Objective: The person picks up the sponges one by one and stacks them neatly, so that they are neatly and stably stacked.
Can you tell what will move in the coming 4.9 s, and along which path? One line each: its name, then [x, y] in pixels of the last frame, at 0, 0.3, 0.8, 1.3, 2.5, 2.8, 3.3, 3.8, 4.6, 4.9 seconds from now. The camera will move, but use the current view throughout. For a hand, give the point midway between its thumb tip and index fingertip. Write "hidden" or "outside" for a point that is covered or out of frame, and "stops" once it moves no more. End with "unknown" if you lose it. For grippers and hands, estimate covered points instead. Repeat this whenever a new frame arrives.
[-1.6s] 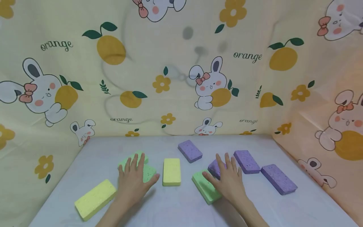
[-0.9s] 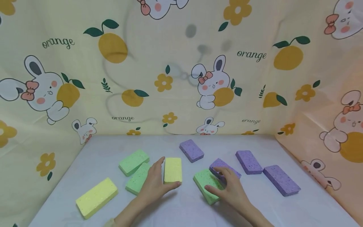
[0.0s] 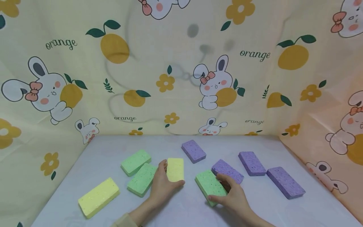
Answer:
yellow sponge: [175, 170] [176, 170] [176, 170] [178, 170] [179, 171] [178, 171] [176, 169] [183, 167] [199, 181] [199, 184]
green sponge: [210, 186] [211, 186] [210, 186] [205, 188] [199, 188] [199, 188] [199, 189] [199, 188] [199, 196] [199, 198]
left hand: [179, 170] [180, 170] [180, 172] [180, 172] [180, 173] [179, 173] [176, 169] [179, 166] [195, 176] [196, 180]

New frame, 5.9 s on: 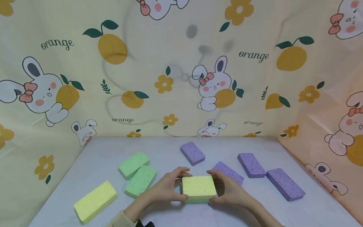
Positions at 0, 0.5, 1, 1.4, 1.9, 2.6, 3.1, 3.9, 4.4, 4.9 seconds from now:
right hand: [213, 185] [229, 176] [240, 175] [239, 177] [239, 179] [238, 179] [238, 179] [240, 173] [240, 172] [237, 171]

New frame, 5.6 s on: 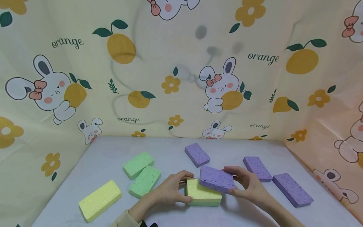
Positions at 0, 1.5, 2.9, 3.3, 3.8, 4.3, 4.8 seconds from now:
purple sponge: [217, 180] [205, 186] stops
left hand: [199, 187] [199, 189] [153, 177] [148, 177] [150, 180] stops
right hand: [231, 178] [220, 183] stops

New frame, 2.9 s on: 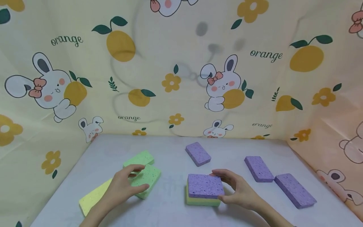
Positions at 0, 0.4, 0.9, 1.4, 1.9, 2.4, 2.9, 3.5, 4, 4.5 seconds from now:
purple sponge: [205, 186] [205, 186] [205, 186] [205, 187] [205, 187] [205, 187] [205, 187] [206, 187] [206, 187] [209, 195]
green sponge: [146, 180] [146, 180] [145, 181] [145, 180] [146, 180] [147, 181] [146, 181] [147, 181] [165, 169] [205, 178]
left hand: [153, 176] [147, 176] [150, 179] [151, 180] [151, 182] [151, 182] [151, 182] [151, 180] [163, 170] [200, 177]

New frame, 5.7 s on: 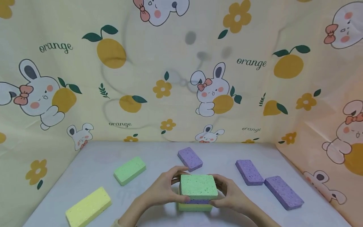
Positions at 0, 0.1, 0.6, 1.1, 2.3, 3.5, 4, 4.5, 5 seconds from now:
purple sponge: [284, 192] [284, 192] [284, 192] [284, 192] [282, 192] [281, 192] [281, 191] [281, 188] [276, 186]
right hand: [212, 189] [212, 189] [212, 188] [253, 181] [287, 185] [286, 185] [287, 184] [286, 182] [282, 180]

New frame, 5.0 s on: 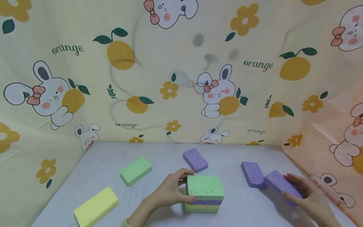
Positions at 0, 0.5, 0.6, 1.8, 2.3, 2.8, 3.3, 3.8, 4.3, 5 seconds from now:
green sponge: [205, 187] [205, 187] [205, 187] [205, 187] [205, 187] [205, 187] [204, 187] [196, 191] [204, 196] [205, 197]
purple sponge: [283, 188] [277, 187] [277, 187] [258, 192] [251, 195] [247, 190] [233, 183] [214, 179] [207, 179] [205, 181]
right hand: [288, 182] [281, 181] [281, 181] [264, 187] [258, 190] [254, 186] [241, 177] [221, 174] [212, 175] [211, 177]

